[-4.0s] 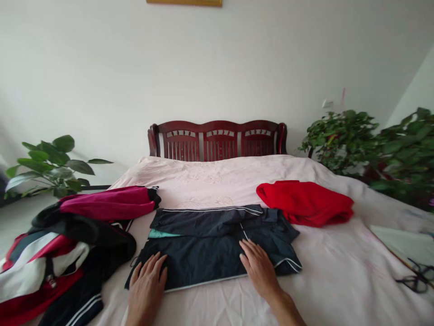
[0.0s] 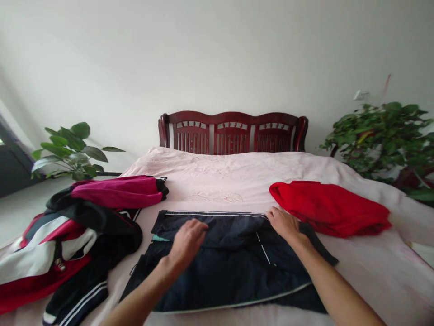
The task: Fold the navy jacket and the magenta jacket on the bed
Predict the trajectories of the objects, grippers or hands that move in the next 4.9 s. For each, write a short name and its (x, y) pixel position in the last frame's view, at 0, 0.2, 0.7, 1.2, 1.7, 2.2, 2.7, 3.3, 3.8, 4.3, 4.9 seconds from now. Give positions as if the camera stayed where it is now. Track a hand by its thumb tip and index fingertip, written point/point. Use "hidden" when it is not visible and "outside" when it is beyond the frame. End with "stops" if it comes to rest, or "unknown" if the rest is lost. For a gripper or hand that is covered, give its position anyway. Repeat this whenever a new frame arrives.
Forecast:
left hand: (201, 231)/(204, 228) (242, 254)/(246, 252) (245, 241)/(247, 245) (222, 235)/(232, 228) (190, 226)/(186, 213) (175, 231)/(180, 219) (165, 230)/(165, 219) (154, 259)/(152, 257) (155, 252)/(152, 255) (161, 233)/(161, 244) (158, 243)/(160, 243)
right hand: (268, 211)/(270, 215) (258, 214)/(262, 217) (261, 211)/(262, 215) (238, 216)/(239, 208) (232, 230)/(235, 217) (234, 230)/(235, 218) (240, 235)/(240, 223) (216, 261)/(217, 241) unknown

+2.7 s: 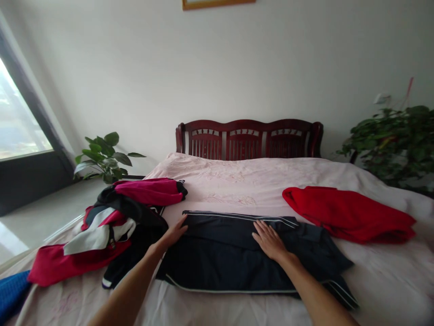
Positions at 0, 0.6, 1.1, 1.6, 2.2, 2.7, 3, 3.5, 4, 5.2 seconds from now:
navy jacket with white stripes: (248, 255) (248, 255) (248, 255) (248, 255) (248, 255) (251, 255) (250, 255) (257, 253) (272, 256) (274, 258)
left hand: (187, 226)/(186, 217) (180, 248)/(177, 248) (180, 243)/(177, 246) (185, 228)/(184, 238) (183, 235)/(184, 236) (184, 244)/(179, 235) (185, 237)/(186, 234) (197, 227)/(193, 215) unknown
right hand: (254, 235)/(254, 224) (232, 256)/(233, 238) unknown

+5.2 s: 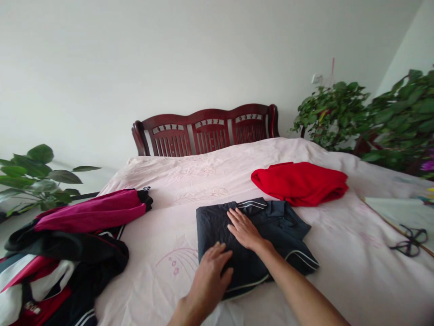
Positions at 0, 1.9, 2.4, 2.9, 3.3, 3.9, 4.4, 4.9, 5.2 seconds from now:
navy jacket with white stripes: (248, 244) (193, 261) (227, 238) (232, 243) (237, 247) (237, 247) (241, 250) (242, 205) (228, 240)
right hand: (229, 226)/(227, 213) (173, 255)/(179, 238) (206, 242)/(198, 240) (274, 216)/(267, 206) (205, 228)/(200, 216) (232, 208)/(237, 196) (241, 222)/(242, 221) (232, 197)/(223, 185) (228, 265)/(214, 256)

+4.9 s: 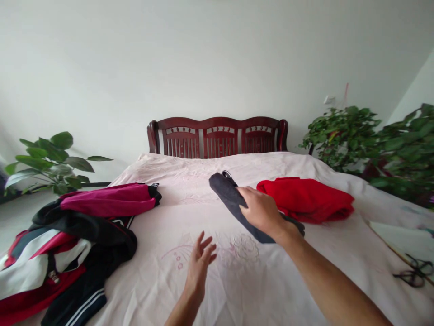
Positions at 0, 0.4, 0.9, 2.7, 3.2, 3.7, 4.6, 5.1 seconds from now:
navy jacket with white stripes: (252, 210) (233, 243) (232, 245) (315, 155) (309, 173) (304, 190) stops
left hand: (211, 241)/(203, 232) (183, 244)/(185, 231) (220, 252)/(224, 234) unknown
right hand: (243, 202)/(235, 190) (232, 266)/(219, 256) (241, 241)/(239, 225) (323, 160)/(324, 156) unknown

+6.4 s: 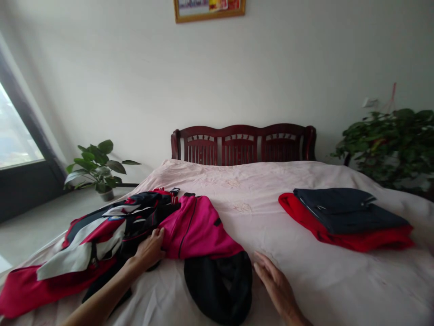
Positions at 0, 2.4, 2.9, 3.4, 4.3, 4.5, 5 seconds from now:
magenta jacket with black sleeves: (198, 235) (231, 252) (233, 249) (232, 255) (230, 247) stops
left hand: (163, 252)/(168, 231) (176, 201)/(175, 200) (192, 263)/(187, 252) (170, 275)/(169, 256) (204, 291)/(208, 291) (196, 319)/(208, 303) (191, 304)/(198, 310)
right hand: (255, 263)/(254, 252) (270, 192)/(267, 186) (283, 258)/(279, 253) (297, 277)/(296, 261) (257, 295)/(248, 296) (282, 323)/(253, 304) (294, 308)/(271, 302)

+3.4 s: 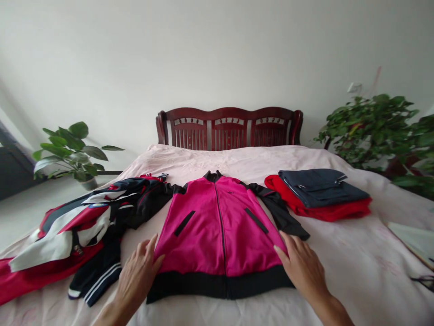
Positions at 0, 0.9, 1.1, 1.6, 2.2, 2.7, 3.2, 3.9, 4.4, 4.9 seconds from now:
magenta jacket with black sleeves: (220, 232) (218, 225) (218, 224) (219, 226) (219, 231) (219, 231) (214, 226) (177, 233) (192, 227) (215, 236)
left hand: (161, 254)/(159, 238) (193, 264)/(197, 264) (186, 288)/(197, 274) (180, 276)/(187, 281) (206, 249)/(211, 233) (171, 250)/(171, 229) (149, 242)/(159, 232) unknown
right hand: (276, 246)/(276, 233) (241, 263)/(233, 265) (261, 282)/(237, 270) (272, 270)/(253, 267) (236, 246)/(229, 229) (263, 203)/(271, 193) (251, 202)/(249, 207) (223, 195)/(230, 192) (259, 182)/(263, 183) (240, 259)/(231, 248)

